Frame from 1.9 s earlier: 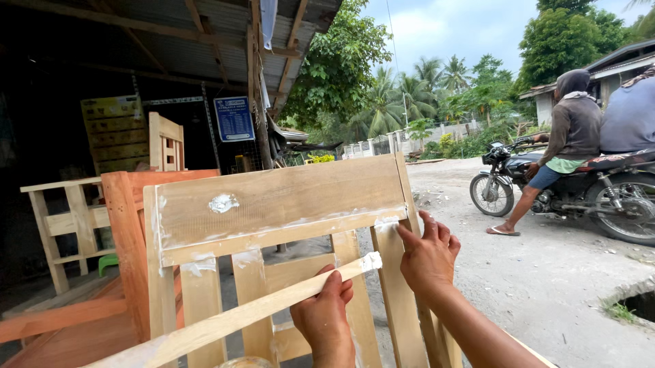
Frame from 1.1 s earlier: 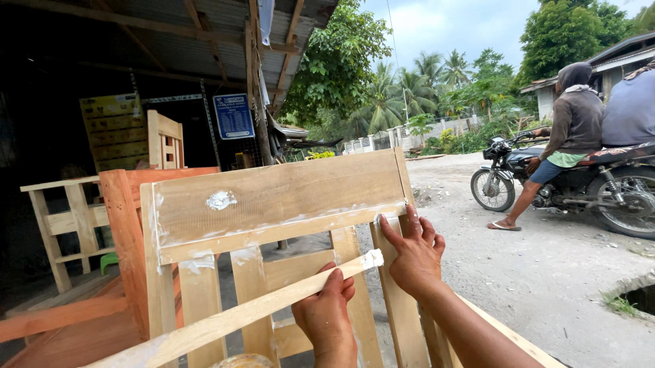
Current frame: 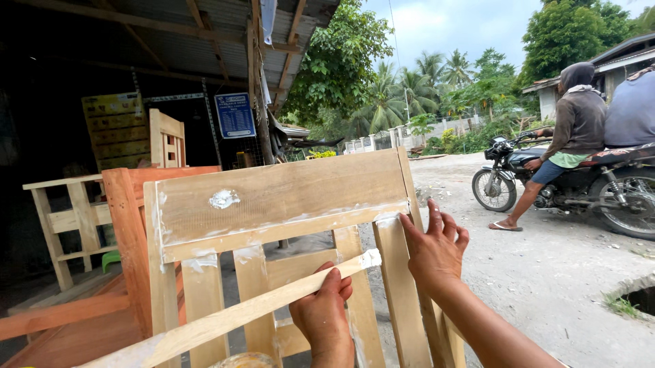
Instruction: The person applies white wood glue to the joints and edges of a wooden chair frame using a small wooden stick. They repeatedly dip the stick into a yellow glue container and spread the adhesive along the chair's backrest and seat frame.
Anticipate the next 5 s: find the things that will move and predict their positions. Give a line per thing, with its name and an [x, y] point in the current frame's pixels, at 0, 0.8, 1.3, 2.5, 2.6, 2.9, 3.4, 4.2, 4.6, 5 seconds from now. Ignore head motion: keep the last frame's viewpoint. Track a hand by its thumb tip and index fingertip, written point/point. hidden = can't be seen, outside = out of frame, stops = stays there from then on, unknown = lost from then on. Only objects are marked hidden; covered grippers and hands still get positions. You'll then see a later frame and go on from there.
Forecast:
right hand: [420, 248]/[402, 218] [419, 246]/[400, 217] [416, 245]/[397, 225] [401, 264]/[377, 260] [402, 265]/[381, 261] [415, 249]/[402, 235] [416, 249]/[403, 218] [416, 253]/[399, 219] [412, 233]/[400, 212] [416, 254]/[390, 221]

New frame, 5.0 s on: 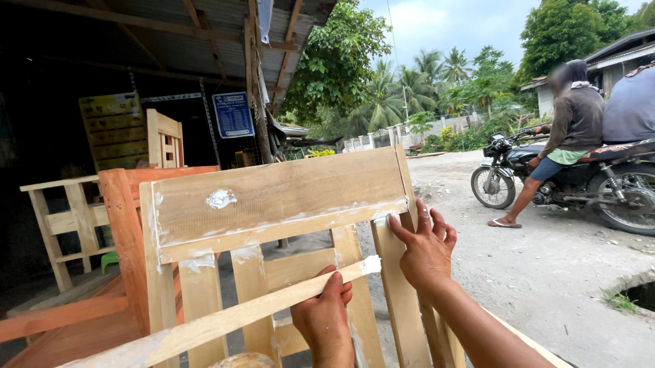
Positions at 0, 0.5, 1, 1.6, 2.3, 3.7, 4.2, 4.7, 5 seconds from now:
right hand: [415, 252]/[389, 219] [419, 245]/[400, 213] [417, 244]/[399, 223] [404, 267]/[401, 220] [397, 260]/[379, 220] [411, 247]/[405, 208] [416, 245]/[399, 227] [420, 253]/[395, 216] [419, 249]/[398, 212]

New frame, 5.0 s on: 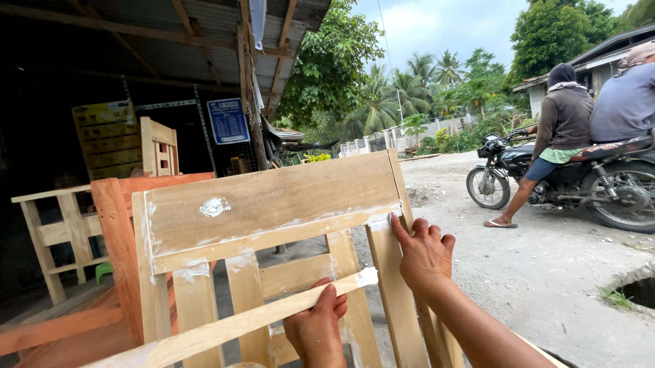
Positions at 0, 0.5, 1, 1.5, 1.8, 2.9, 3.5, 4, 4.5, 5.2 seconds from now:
flat wooden glue stick: [230, 327] [225, 328] [232, 326] [232, 327] [235, 327] [253, 333] [269, 335] [284, 334] [282, 328] [287, 330]
left hand: [330, 287]/[328, 280] [329, 289]/[328, 283] [331, 288]/[330, 281] [327, 289]/[326, 283] [332, 288]/[330, 282] [334, 285]/[329, 276] [334, 290]/[330, 282] [346, 281]/[341, 271] [337, 285]/[331, 277] [340, 289]/[335, 281]
right hand: [415, 252]/[393, 215] [420, 245]/[409, 210] [416, 248]/[402, 207] [417, 248]/[411, 222] [419, 250]/[406, 225] [401, 306]/[388, 285] [387, 304]/[380, 274] [371, 319]/[386, 265] [405, 277]/[400, 249] [398, 245]/[396, 228]

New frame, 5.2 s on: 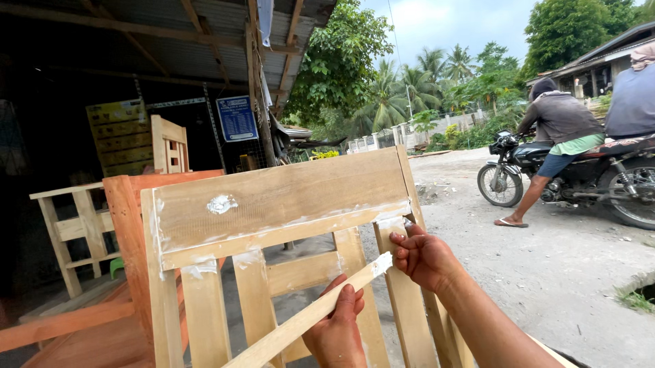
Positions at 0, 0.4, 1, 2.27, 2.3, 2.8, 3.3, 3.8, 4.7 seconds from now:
right hand: [406, 243]/[405, 226] [406, 241]/[405, 226] [408, 237]/[403, 223] [407, 243]/[403, 227] [407, 241]/[402, 225] [405, 254]/[406, 224] [409, 251]/[413, 226] [408, 242]/[400, 224] [405, 264]/[405, 222]

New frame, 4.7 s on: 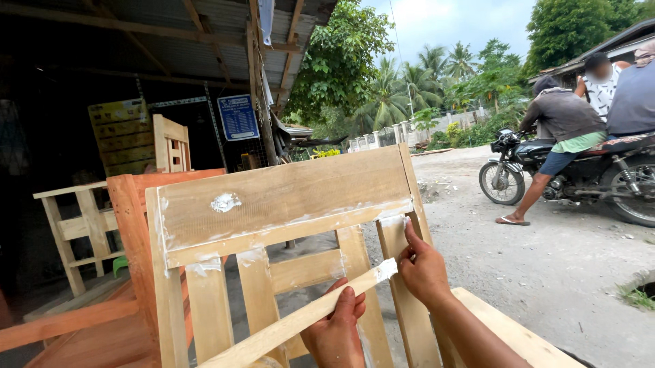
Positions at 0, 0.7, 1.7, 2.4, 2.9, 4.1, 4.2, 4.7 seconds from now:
flat wooden glue stick: [287, 327] [282, 324] [277, 324] [291, 329] [310, 329] [329, 332] [331, 331] [350, 332]
left hand: [348, 290]/[344, 283] [346, 284]/[341, 276] [341, 281]/[337, 273] [345, 283]/[340, 274] [360, 286]/[355, 276] [374, 285]/[369, 278] [373, 287]/[368, 278] [379, 294]/[374, 279]
right hand: [407, 262]/[407, 220] [410, 252]/[402, 212] [412, 270]/[403, 257] [392, 305]/[386, 269] [384, 316]/[401, 264] [397, 306]/[397, 269] [395, 311]/[393, 270] [395, 313]/[393, 272]

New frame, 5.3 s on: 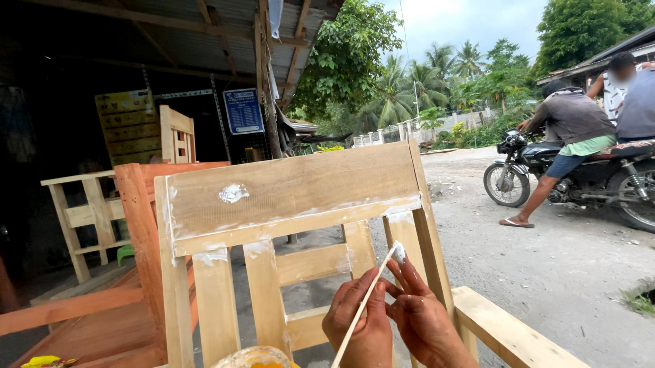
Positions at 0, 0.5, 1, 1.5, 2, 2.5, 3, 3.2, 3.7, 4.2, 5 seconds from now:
flat wooden glue stick: [354, 321] [340, 319] [325, 305] [325, 310] [323, 306] [312, 304] [311, 304] [311, 306] [309, 307] stops
left hand: [380, 284]/[373, 270] [364, 279]/[357, 265] [347, 271]/[338, 258] [347, 276]/[339, 263] [344, 278]/[335, 263] [335, 275]/[327, 262] [334, 274]/[328, 260] [335, 273]/[327, 260] [334, 276]/[325, 262] stops
right hand: [399, 303]/[398, 258] [401, 297]/[401, 256] [372, 251]/[374, 226] [370, 235]/[378, 219] [376, 236]/[379, 219] [390, 231]/[383, 220] [394, 250]/[396, 224] [390, 254]/[395, 220] [381, 249]/[376, 227] [398, 220]/[395, 218] [409, 220]/[400, 214]

